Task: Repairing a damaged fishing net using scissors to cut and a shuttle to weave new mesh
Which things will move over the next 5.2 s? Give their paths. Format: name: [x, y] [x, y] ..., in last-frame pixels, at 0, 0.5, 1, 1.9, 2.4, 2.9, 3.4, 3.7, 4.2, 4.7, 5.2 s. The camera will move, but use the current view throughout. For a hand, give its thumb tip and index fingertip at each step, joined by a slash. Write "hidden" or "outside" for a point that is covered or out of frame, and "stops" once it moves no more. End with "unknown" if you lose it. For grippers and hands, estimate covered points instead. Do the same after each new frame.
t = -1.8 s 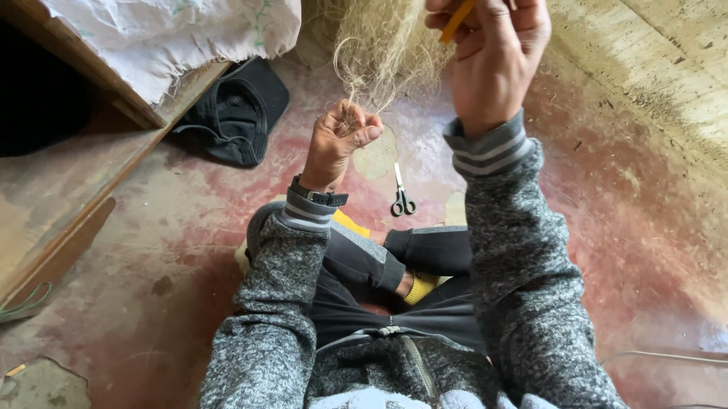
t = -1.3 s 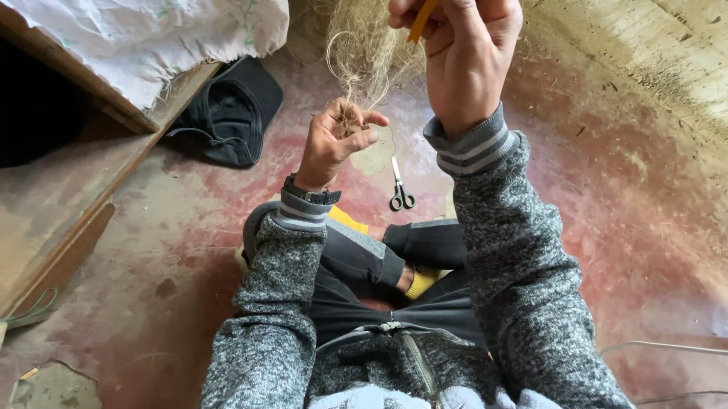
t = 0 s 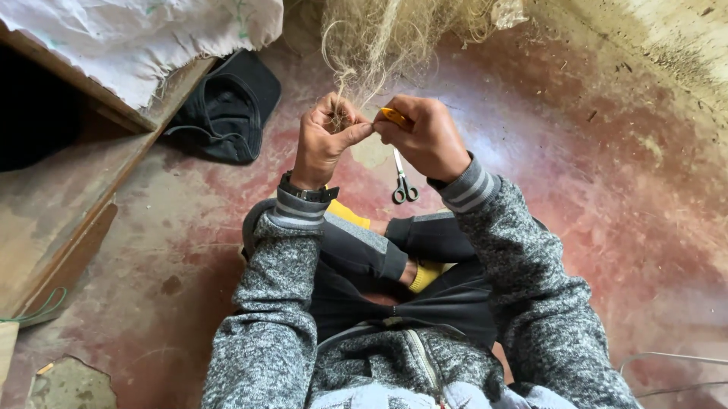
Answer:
pale tangled fishing net: [373, 41] [371, 39] [375, 37] [371, 39] [372, 41] [368, 34] [356, 33] [355, 37] [355, 35] [357, 36] [361, 34]
orange netting shuttle: [396, 118] [427, 84] [467, 80] [464, 106] [390, 121] [420, 75] [382, 77] [374, 79] [384, 85] [384, 83] [378, 83]
left hand: [375, 127]/[352, 121] [358, 124]/[346, 113] [352, 119]/[339, 113] [352, 118]/[339, 116] [360, 121]/[344, 116] [342, 100]/[327, 80] [326, 91]/[313, 72] [337, 97]/[322, 73] [333, 96]/[319, 75] [337, 98]/[323, 78] [342, 99]/[328, 79]
right hand: [374, 127]/[374, 125] [407, 88]/[408, 96] [445, 82]/[445, 93] [435, 100]/[437, 86] [366, 123]/[366, 116] [398, 75]/[394, 77] [361, 77]/[359, 83] [352, 82]/[348, 84] [362, 89]/[358, 89] [363, 83]/[360, 88] [356, 85]/[354, 88]

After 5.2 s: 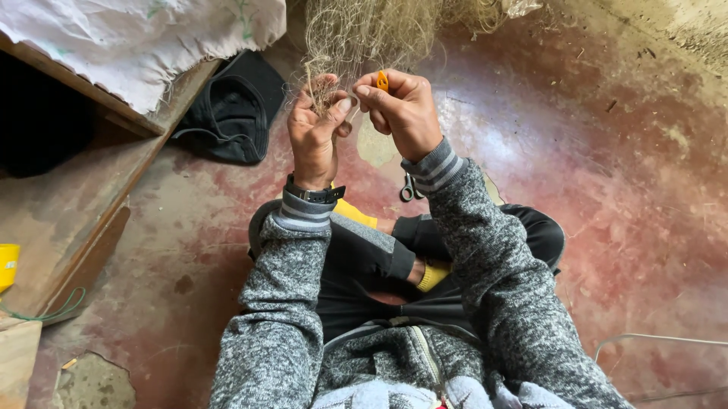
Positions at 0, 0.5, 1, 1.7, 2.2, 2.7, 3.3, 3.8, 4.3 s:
pale tangled fishing net: [364, 34] [367, 37] [370, 34] [373, 33] [378, 32] [368, 36] [371, 36] [381, 31] [385, 33]
orange netting shuttle: [382, 84] [387, 91] [388, 77] [443, 70] [409, 85] [400, 98] [381, 115] [428, 98] [469, 122]
left hand: [345, 101]/[331, 81] [341, 101]/[343, 94] [361, 87]/[360, 85] [342, 89]/[347, 93] [347, 96]/[351, 99] [330, 93]/[337, 98] [330, 93]/[338, 97] [330, 92]/[338, 96] [332, 94]/[328, 97]
right hand: [359, 88]/[357, 90] [369, 90]/[368, 93] [367, 75]/[370, 86] [437, 76]/[435, 70] [410, 84]/[402, 76] [396, 94]/[386, 86] [355, 106]/[358, 99] [403, 98]/[402, 96] [444, 115]/[443, 110]

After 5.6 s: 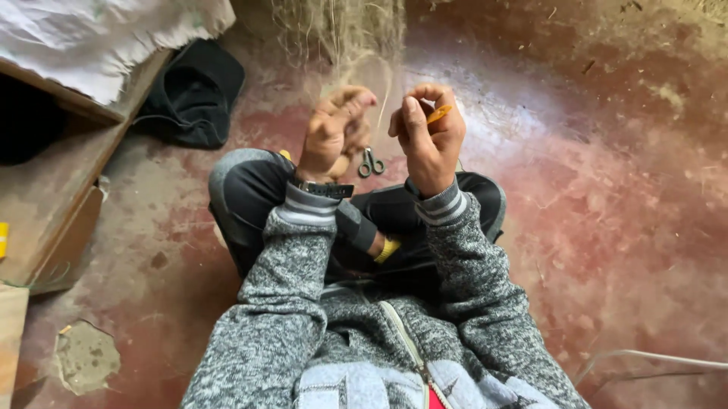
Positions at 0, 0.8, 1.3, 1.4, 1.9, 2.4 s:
pale tangled fishing net: [346, 41] [218, 23] [250, 22] [254, 20] [272, 11] [265, 11]
orange netting shuttle: [437, 115] [296, 118] [336, 105] [344, 102] [366, 91] [387, 76]
left hand: [357, 98]/[371, 98] [222, 81]/[227, 78] [248, 82]/[250, 84] [262, 84]/[258, 78] [281, 79]/[279, 64] [263, 77]/[267, 74]
right hand: [411, 99]/[409, 95] [276, 97]/[274, 91] [314, 86]/[311, 83] [322, 84]/[320, 82] [341, 63]/[340, 61] [362, 53]/[361, 51]

